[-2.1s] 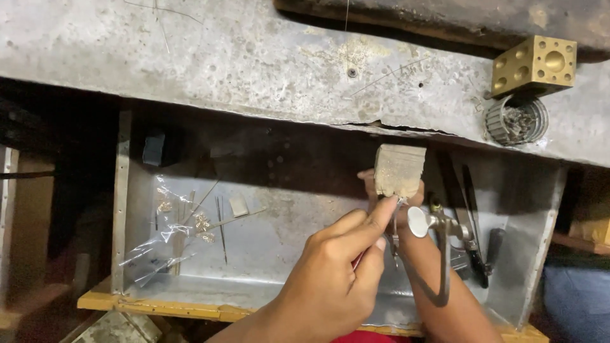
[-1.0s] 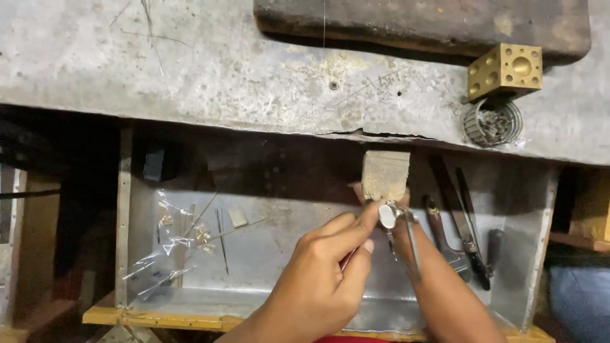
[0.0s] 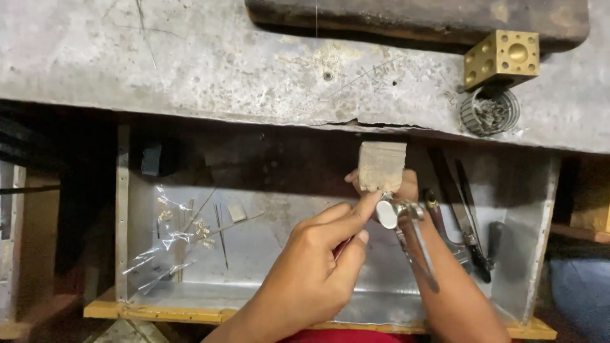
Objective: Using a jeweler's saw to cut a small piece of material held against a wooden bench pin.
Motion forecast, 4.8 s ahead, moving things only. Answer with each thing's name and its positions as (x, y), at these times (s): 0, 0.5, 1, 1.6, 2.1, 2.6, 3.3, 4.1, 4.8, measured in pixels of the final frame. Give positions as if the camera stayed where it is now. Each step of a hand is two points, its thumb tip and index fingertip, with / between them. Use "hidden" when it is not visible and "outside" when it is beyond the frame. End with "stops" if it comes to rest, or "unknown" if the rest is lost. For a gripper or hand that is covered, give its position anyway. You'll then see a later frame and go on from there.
jeweler's saw: (412, 236) (409, 222) (422, 223) (424, 234) (404, 225) (419, 236) (416, 232) (404, 226) (403, 229)
right hand: (367, 184)/(355, 178) (390, 186)/(361, 175) (388, 185)/(354, 189) (377, 178)/(356, 174) (358, 180)/(379, 190) (374, 172)/(358, 174) (377, 174)/(367, 180) (358, 184)/(349, 183) (381, 176)/(363, 173)

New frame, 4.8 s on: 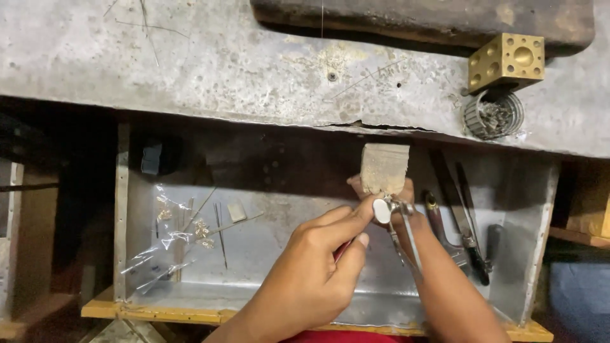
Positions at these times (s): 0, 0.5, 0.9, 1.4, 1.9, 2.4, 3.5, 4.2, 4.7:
jeweler's saw: (406, 232) (404, 227) (402, 224) (408, 233) (402, 223) (412, 221) (420, 230) (409, 222) (406, 224)
right hand: (385, 178)/(366, 174) (358, 179)/(363, 182) (353, 184)/(357, 188) (364, 190)/(359, 183) (362, 188)/(358, 192) (356, 182)/(353, 184) (365, 179)/(361, 182) (357, 184)/(369, 179) (364, 182)/(353, 182)

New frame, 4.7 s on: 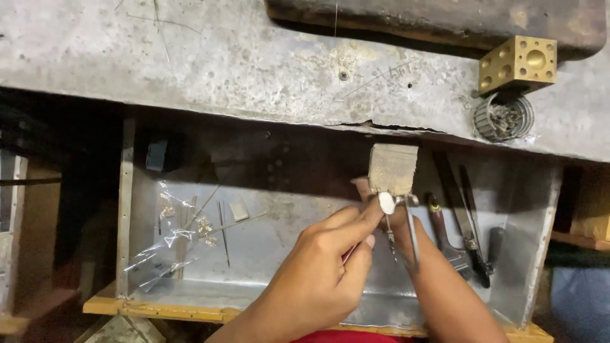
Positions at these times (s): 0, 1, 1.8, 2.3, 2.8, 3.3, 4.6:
jeweler's saw: (409, 227) (412, 229) (407, 220) (403, 219) (401, 214) (401, 215) (399, 207)
right hand: (368, 183)/(356, 183) (367, 180)/(370, 188) (368, 178)/(361, 181) (370, 184)/(371, 189) (379, 190)/(377, 188) (359, 186)/(355, 187) (361, 182)/(365, 187)

